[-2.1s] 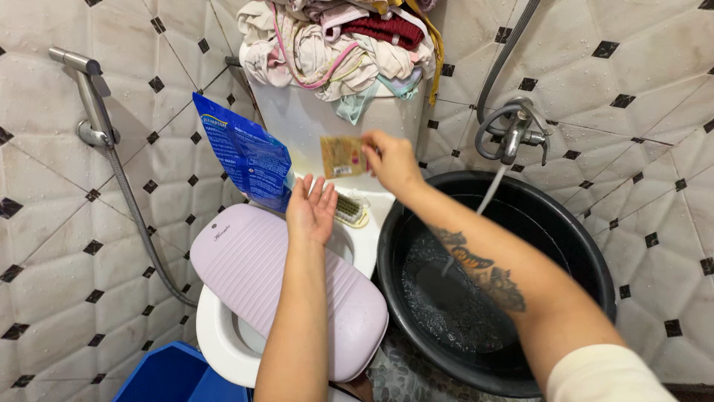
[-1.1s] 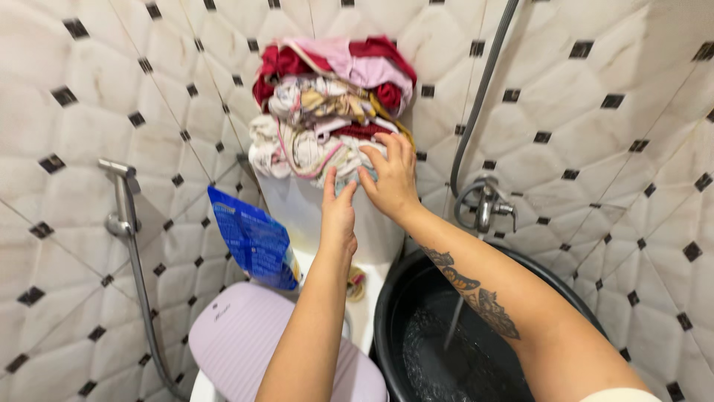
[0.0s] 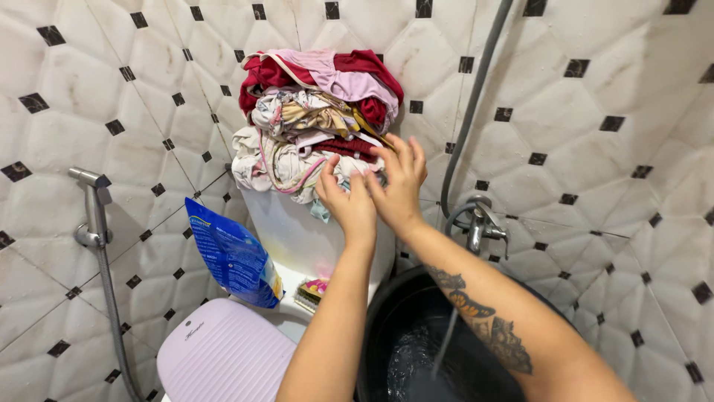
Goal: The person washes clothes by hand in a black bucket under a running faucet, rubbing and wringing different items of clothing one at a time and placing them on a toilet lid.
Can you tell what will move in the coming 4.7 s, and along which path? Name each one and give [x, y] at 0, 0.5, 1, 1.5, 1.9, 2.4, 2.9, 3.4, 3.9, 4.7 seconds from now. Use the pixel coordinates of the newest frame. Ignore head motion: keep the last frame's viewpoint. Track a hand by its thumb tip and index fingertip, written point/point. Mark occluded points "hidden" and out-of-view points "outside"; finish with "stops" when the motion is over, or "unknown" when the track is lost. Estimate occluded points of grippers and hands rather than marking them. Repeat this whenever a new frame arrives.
red and pale pink garment: [326, 76] [348, 68] [420, 227] outside outside stops
yellow and white floral garment: [307, 113] [307, 113] [307, 113] [307, 113] [307, 113] [307, 119] [431, 305] outside stops
beige underwear with pink and green trim: [268, 162] [268, 162] [268, 162] [268, 162] [268, 162] [268, 162] [268, 162] [268, 162] [268, 162] [429, 275]
off-white underwear: [340, 170] [340, 170] [340, 170] [340, 170] [340, 170] [340, 170] [340, 170] [340, 170] [288, 171] [449, 323]
dark red underwear with pale trim: [346, 146] [346, 146] [346, 146] [346, 146] [346, 146] [346, 146] [346, 146] [346, 146] [306, 135] [487, 297]
light blue patterned garment: [322, 209] [322, 209] [322, 209] [322, 209] [322, 209] [322, 209] [322, 209] [322, 209] [322, 209] [485, 393]
left hand: [354, 172]/[335, 157] [337, 146]/[332, 140] [409, 212]/[405, 194] [440, 361]/[423, 351] [345, 191]/[323, 162] [306, 166]/[293, 164] [410, 295]/[390, 273] [396, 267]/[360, 240] [300, 177]/[263, 169] [426, 279]/[417, 254]
right hand: [368, 171]/[375, 147] [421, 60]/[421, 71] [501, 283]/[495, 278] [461, 361]/[462, 347] [357, 178]/[362, 160] [347, 136]/[351, 125] [460, 346]/[474, 339] [419, 306]/[419, 292] [311, 181]/[321, 141] [480, 361]/[503, 332]

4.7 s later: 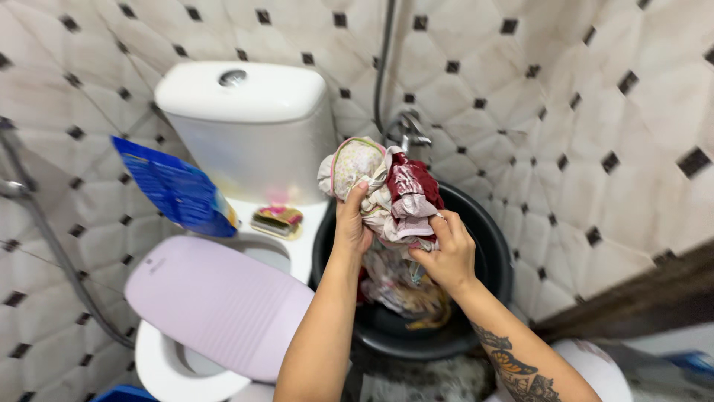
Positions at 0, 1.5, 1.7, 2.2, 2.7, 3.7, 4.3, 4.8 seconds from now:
yellow and white floral garment: [407, 293] [397, 294] [404, 293] [400, 302] [402, 312] [396, 309] stops
beige underwear with pink and green trim: [357, 168] [366, 231] [366, 231] [366, 248] [377, 262] [400, 232] [375, 243] [382, 239]
off-white underwear: [382, 212] [396, 219] stops
dark red underwear with pale trim: [413, 188] [425, 225] stops
light blue patterned garment: [415, 266] hidden hidden hidden hidden [424, 307] stops
left hand: [364, 185]/[358, 167] [377, 277]/[370, 268] [381, 276]/[377, 263] [377, 265]/[379, 260] [385, 277]/[385, 275] [400, 255]/[400, 246] [369, 256]/[364, 245] [368, 256]/[367, 243]
right hand: [414, 247]/[431, 219] [396, 306]/[401, 294] [393, 264]/[396, 260] [381, 267]/[380, 262] [391, 279]/[392, 277] [393, 219]/[395, 212] [383, 261]/[381, 244] [389, 253]/[392, 231]

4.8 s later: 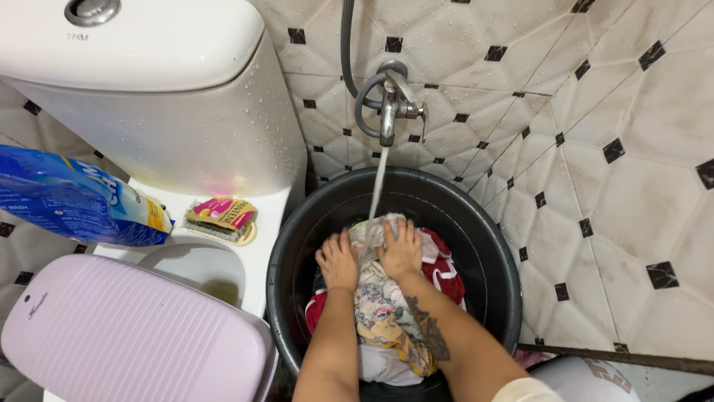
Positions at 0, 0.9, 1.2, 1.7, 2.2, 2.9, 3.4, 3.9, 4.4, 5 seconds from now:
beige underwear with pink and green trim: [370, 234] [353, 253] [372, 261] [365, 232] [365, 209] [356, 234] [358, 234] [366, 236] [364, 235] [333, 245]
off-white underwear: [404, 283] [404, 283] [404, 283] [356, 269] [397, 326] [376, 302] stops
dark red underwear with pale trim: [440, 266] [427, 264] [469, 283] [438, 266] stops
left hand: [354, 251]/[351, 234] [370, 272]/[361, 264] [365, 230]/[358, 229] [370, 187]/[362, 156] [367, 195]/[367, 172] [348, 233]/[344, 226] [358, 222]/[364, 228] [357, 239]/[352, 238] [353, 240]/[346, 231] [337, 226]/[348, 226]
right hand: [379, 248]/[382, 221] [424, 258]/[420, 257] [481, 239]/[479, 236] [367, 254]/[366, 230] [392, 309]/[382, 298] [355, 235]/[358, 228] [358, 224]/[356, 239] [373, 237]/[371, 226] [366, 235]/[381, 222] [328, 248]/[327, 257]

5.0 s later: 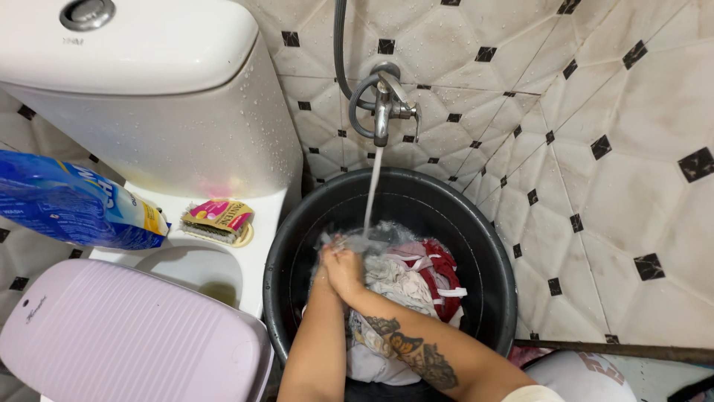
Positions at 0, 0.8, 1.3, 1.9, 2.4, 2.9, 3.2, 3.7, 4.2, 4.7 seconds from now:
beige underwear with pink and green trim: [336, 246] [363, 261] [405, 246] [368, 268] [139, 376] [128, 366] stops
off-white underwear: [396, 281] [396, 281] [396, 281] [396, 281] [396, 281] [396, 281] [375, 262] [356, 254] [382, 259] [368, 259]
left hand: [339, 227]/[351, 227] [372, 281]/[355, 254] [392, 218]/[385, 213] [352, 220]/[353, 225] [150, 368]/[147, 374] [292, 285]/[282, 271] [370, 275]/[363, 253] [339, 263]/[340, 248] [383, 221]/[363, 209] [338, 244]/[329, 238]
right hand: [331, 249]/[330, 258] [378, 256]/[370, 248] [414, 219]/[400, 229] [364, 240]/[368, 228] [172, 345]/[150, 317] [381, 236]/[378, 233] [389, 247]/[388, 240] [373, 252]/[369, 233] [396, 209]/[399, 199] [407, 220]/[406, 203]

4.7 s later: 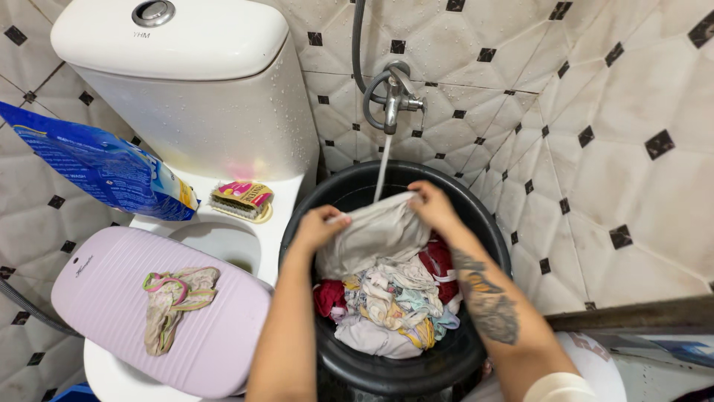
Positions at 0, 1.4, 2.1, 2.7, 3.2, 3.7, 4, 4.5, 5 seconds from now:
off-white underwear: [374, 232] [399, 230] [395, 224] [381, 273] [197, 277] [177, 316] stops
dark red underwear with pale trim: [440, 266] [440, 266] [440, 266] [440, 266] [440, 266] [440, 266] [424, 256] [413, 226] [382, 216]
left hand: [347, 222]/[339, 218] [414, 228]/[408, 203] [393, 203]/[392, 201] [395, 233]/[399, 240] [179, 297]/[156, 290] [244, 272]/[226, 253] [346, 248]/[341, 236] [347, 248]/[346, 234] [377, 217]/[377, 210]
right hand: [411, 206]/[412, 190] [430, 205]/[410, 219] [414, 201]/[393, 207] [372, 269]/[375, 264] [225, 261]/[222, 240] [315, 238]/[312, 228] [415, 234]/[420, 225] [377, 224]/[373, 208] [389, 195]/[388, 176]

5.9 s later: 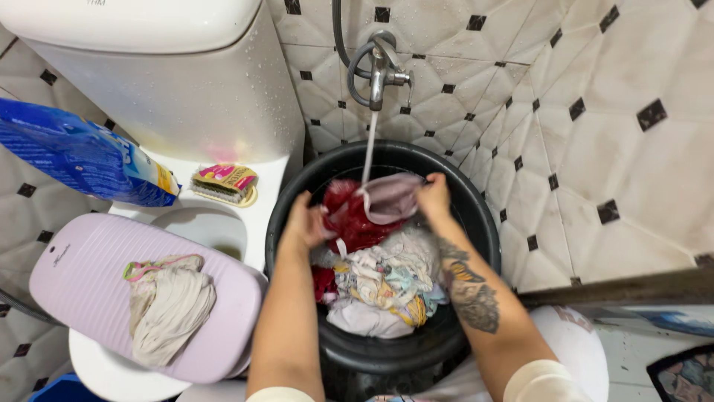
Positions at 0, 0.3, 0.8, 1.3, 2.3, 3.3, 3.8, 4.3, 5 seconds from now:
dark red underwear with pale trim: [368, 210] [358, 227] [368, 215] [364, 215] [402, 214] [398, 205] [382, 255] [239, 241] [193, 332]
left hand: [310, 189]/[337, 202] [344, 218]/[334, 211] [371, 202]/[376, 203] [367, 188]/[353, 193] [355, 231]/[350, 226] [405, 202]/[390, 196] [395, 230]/[400, 241] [250, 252]/[214, 235] [309, 277]/[296, 236]
right hand: [421, 188]/[429, 178] [364, 227]/[363, 218] [377, 199]/[379, 203] [396, 199]/[405, 192] [380, 227]/[380, 211] [421, 174]/[405, 178] [374, 250]/[385, 250] [289, 225]/[282, 202] [368, 247]/[379, 237]

